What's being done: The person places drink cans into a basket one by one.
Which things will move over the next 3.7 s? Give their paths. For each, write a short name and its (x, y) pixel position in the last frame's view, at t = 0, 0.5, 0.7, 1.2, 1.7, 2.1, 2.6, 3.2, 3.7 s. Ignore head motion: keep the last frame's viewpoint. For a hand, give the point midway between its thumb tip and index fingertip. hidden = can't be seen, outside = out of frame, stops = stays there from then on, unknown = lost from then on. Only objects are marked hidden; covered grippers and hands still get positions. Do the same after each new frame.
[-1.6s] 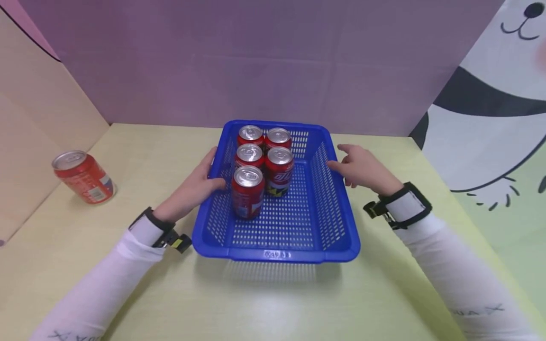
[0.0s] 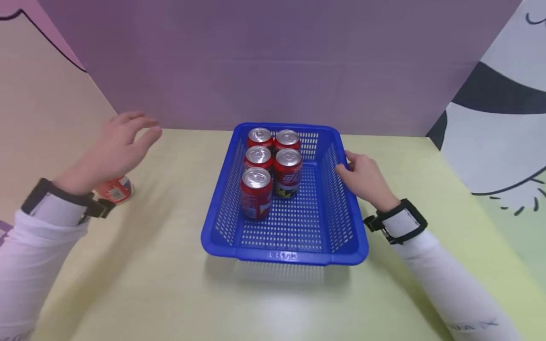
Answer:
red soda can: (111, 184) (111, 184) (111, 184) (110, 180) (109, 180) (110, 180) (115, 174) (170, 122) (254, 139)
left hand: (160, 128) (122, 138) (121, 143) (125, 166) (125, 178) (125, 178) (130, 171) (179, 123) (254, 140)

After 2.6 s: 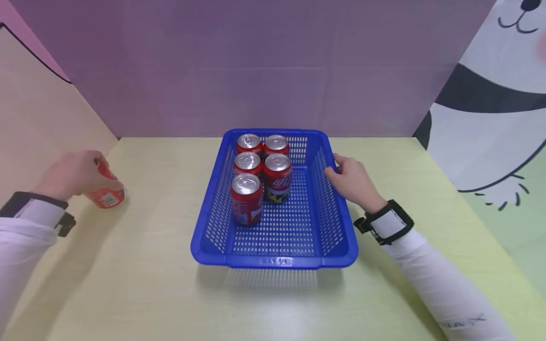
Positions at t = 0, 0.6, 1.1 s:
red soda can: (100, 185) (153, 129) (240, 145)
left hand: (117, 181) (165, 131) (242, 145)

